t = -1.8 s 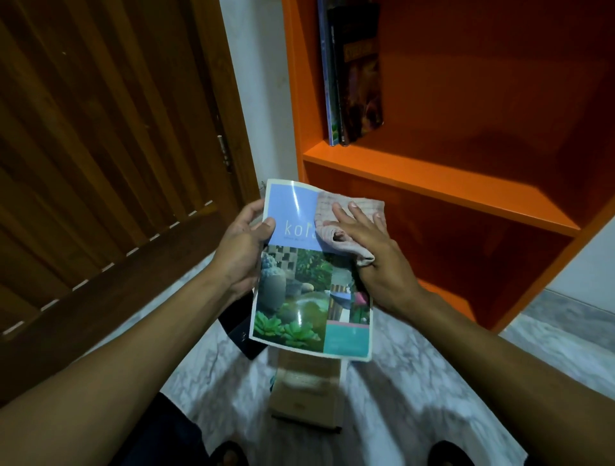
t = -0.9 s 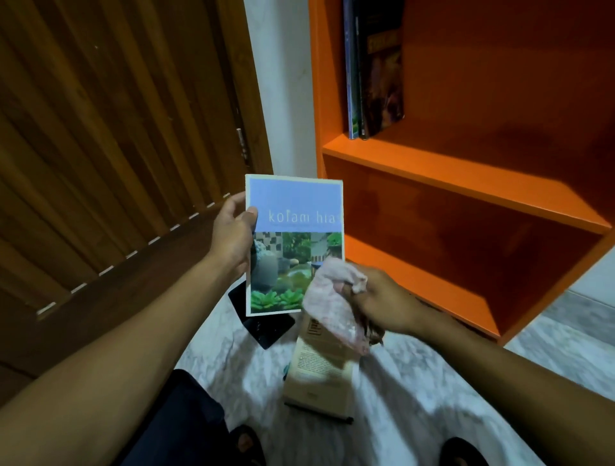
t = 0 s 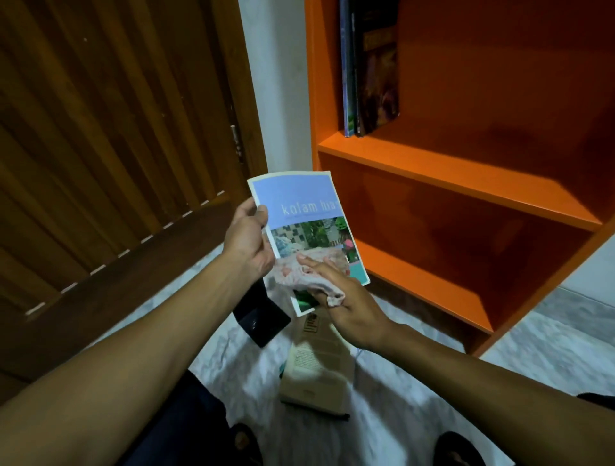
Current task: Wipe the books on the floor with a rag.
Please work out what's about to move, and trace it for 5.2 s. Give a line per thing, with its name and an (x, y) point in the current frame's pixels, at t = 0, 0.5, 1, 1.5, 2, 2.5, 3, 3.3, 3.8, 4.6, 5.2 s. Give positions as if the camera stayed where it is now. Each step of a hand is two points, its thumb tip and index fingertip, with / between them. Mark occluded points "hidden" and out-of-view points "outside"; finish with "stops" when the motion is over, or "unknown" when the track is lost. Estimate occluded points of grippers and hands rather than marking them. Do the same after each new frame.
pink-and-white checked rag: (307, 273) (317, 328) (361, 272) (410, 162) (443, 120) (435, 138) (410, 203) (390, 269) (378, 282) (403, 267) (407, 236)
blue and green 'kolam hias' book: (307, 240) (282, 228) (318, 221) (362, 97) (403, 26) (389, 52) (382, 63) stops
pale green 'Kompilasi Hukum Telematika' book: (319, 359) (319, 359) (319, 359) (319, 359) (319, 359) (319, 359) (319, 359) (319, 359) (319, 359) (330, 341) (310, 245)
left hand: (266, 212)/(266, 198) (234, 197)/(234, 184) (268, 177)/(273, 163) (297, 150)/(297, 156) (359, 82)/(361, 84) (357, 97)/(355, 97) (319, 190)/(321, 190) (312, 313)/(297, 296) (313, 364)/(293, 346) (320, 329)/(313, 327) (286, 230)/(289, 230)
right hand: (322, 293)/(301, 258) (323, 314)/(302, 308) (353, 234)/(359, 244) (406, 112)/(403, 115) (449, 62)/(466, 58) (439, 89)/(442, 91) (402, 166)/(404, 169) (379, 234)/(378, 234) (367, 250)/(366, 248) (400, 246)/(392, 251) (413, 222)/(404, 227)

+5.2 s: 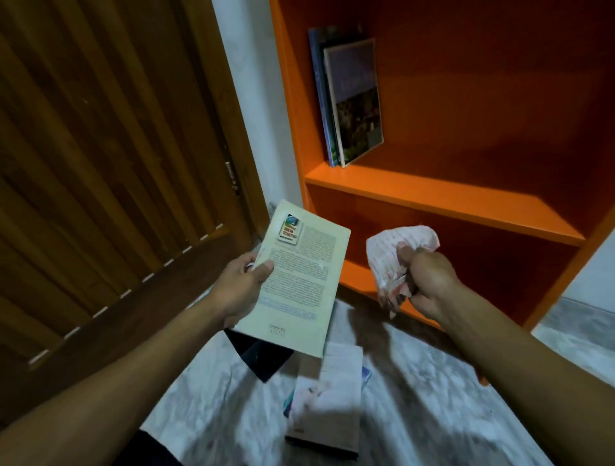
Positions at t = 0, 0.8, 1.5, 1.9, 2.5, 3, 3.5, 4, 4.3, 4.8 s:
pink-and-white checked rag: (394, 261) (319, 274) (369, 236) (338, 232) (294, 316) (351, 307) (345, 333) (308, 313) (350, 280) (411, 193)
pale green 'Kompilasi Hukum Telematika' book: (294, 279) (293, 244) (285, 276) (339, 307) (290, 254) (260, 243) (302, 262) (279, 271) (292, 276) (334, 303)
left hand: (273, 264)/(278, 263) (261, 237)/(274, 234) (255, 252)/(268, 260) (312, 266)/(322, 281) (256, 245)/(275, 248) (224, 237)/(239, 229) (272, 247)/(257, 232) (281, 266)/(267, 259) (266, 246)/(263, 244) (297, 250)/(304, 242)
right hand: (398, 247)/(391, 252) (347, 306)/(306, 262) (378, 217)/(369, 220) (324, 254)/(309, 219) (307, 343)/(270, 324) (356, 278)/(362, 304) (328, 286)/(322, 274) (305, 330)/(302, 302) (349, 258)/(340, 265) (430, 178)/(432, 151)

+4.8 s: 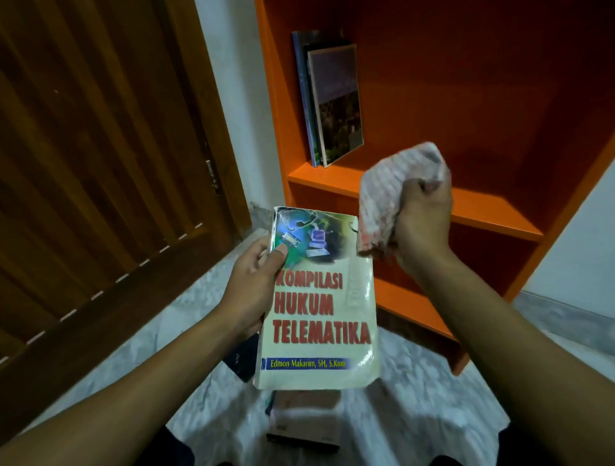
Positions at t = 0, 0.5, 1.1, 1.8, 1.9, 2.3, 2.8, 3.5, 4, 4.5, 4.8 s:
pink-and-white checked rag: (392, 192) (303, 277) (341, 254) (276, 314) (271, 326) (323, 332) (355, 301) (415, 157) (417, 151) (412, 162) (407, 171)
pale green 'Kompilasi Hukum Telematika' book: (319, 296) (274, 268) (265, 295) (277, 270) (269, 266) (248, 267) (283, 247) (356, 88) (347, 91) (354, 93) (356, 92)
left hand: (283, 246)/(290, 238) (242, 229)/(253, 234) (234, 245)/(243, 248) (242, 239)/(254, 244) (230, 237)/(238, 240) (209, 227)/(219, 226) (238, 201)/(251, 189) (331, 134)/(322, 124) (332, 140)/(323, 130) (340, 151)/(316, 142) (335, 145)/(322, 143)
right hand: (409, 178)/(411, 152) (329, 298)/(284, 272) (362, 231)/(352, 224) (273, 315)/(263, 316) (265, 328)/(255, 334) (290, 292)/(304, 301) (323, 257)/(319, 253) (388, 107)/(395, 118) (402, 109)/(417, 125) (394, 120)/(389, 138) (390, 127)/(387, 132)

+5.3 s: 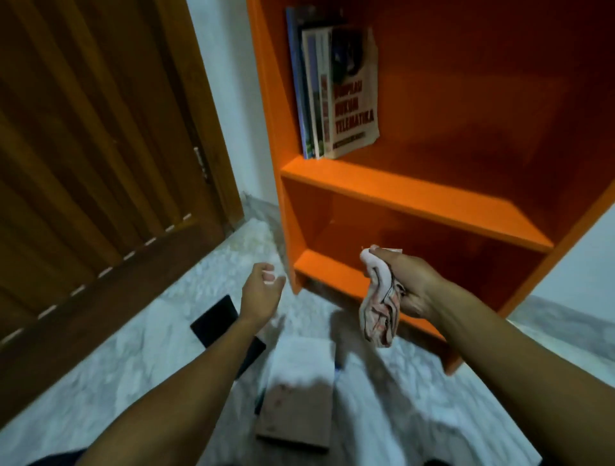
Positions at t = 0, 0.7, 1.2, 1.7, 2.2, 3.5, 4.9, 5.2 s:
pink-and-white checked rag: (380, 298) (367, 324) (359, 321) (372, 294) (391, 183) (378, 177) (336, 336) (337, 324)
white 'Allah' book: (298, 390) (298, 390) (302, 372) (284, 295) (299, 269) (301, 292) (247, 243) (264, 252)
left hand: (283, 276)/(274, 270) (293, 406)/(255, 386) (288, 362)/(278, 371) (258, 288)/(257, 295) (245, 248)/(255, 251) (268, 255)/(278, 268) (213, 237)/(230, 238) (238, 231)/(218, 206)
right hand: (369, 248)/(366, 256) (346, 279)/(348, 285) (353, 290)/(348, 292) (411, 253)/(367, 281) (397, 183)/(390, 178) (378, 179)/(379, 173) (309, 272)/(297, 269) (308, 275)/(310, 274)

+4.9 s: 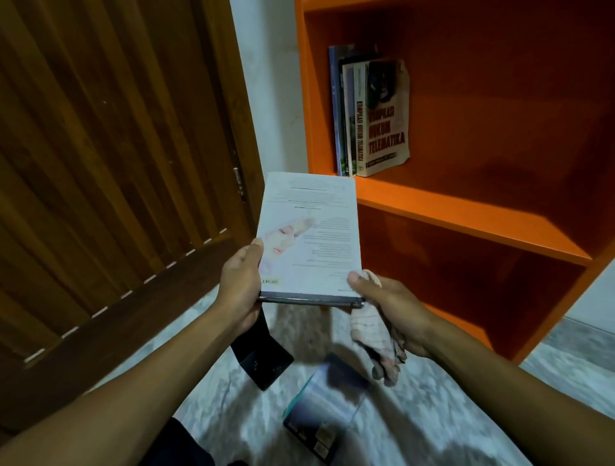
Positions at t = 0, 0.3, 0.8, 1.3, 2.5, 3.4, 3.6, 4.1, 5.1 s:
pink-and-white checked rag: (375, 336) (377, 323) (327, 322) (403, 241) (332, 319) (323, 310) (301, 344) (361, 335) (440, 153)
white 'Allah' book: (309, 237) (324, 245) (294, 286) (318, 277) (271, 275) (324, 289) (299, 282) (281, 274) (388, 106)
left hand: (263, 241)/(277, 243) (287, 236)/(269, 213) (287, 287)/(266, 262) (279, 247)/(283, 238) (234, 246)/(240, 240) (285, 259)/(292, 256) (260, 252)/(267, 247) (241, 238)/(246, 231) (358, 146)/(353, 147)
right hand: (350, 275)/(337, 273) (349, 277)/(350, 277) (310, 327)/(326, 317) (418, 223)/(405, 226) (335, 299)/(329, 308) (326, 339)/(296, 296) (313, 384)/(279, 354) (336, 297)/(337, 298) (442, 109)/(450, 105)

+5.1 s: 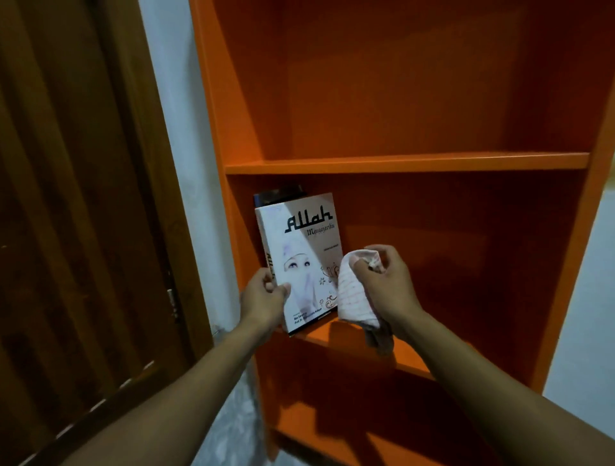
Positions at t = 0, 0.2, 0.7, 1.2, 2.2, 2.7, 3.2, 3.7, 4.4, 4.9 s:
pink-and-white checked rag: (360, 296) (372, 301) (378, 314) (348, 437) outside outside outside outside (327, 390) outside
white 'Allah' book: (303, 261) (317, 254) (321, 244) (315, 257) stops
blue-purple paperback book: outside outside outside outside outside outside (278, 441) outside outside (233, 438)
left hand: (286, 284)/(281, 286) (297, 277)/(294, 278) (313, 268)/(291, 266) (266, 367)/(260, 368) outside outside (236, 459)/(249, 459) (258, 465)/(260, 441) (257, 442)/(277, 443) (194, 419)/(211, 412)
right hand: (355, 257)/(361, 252) (367, 264)/(372, 260) (369, 276)/(373, 272) (328, 407)/(331, 392) outside outside/(320, 457) (299, 462)/outside outside (330, 400)/(317, 375) outside

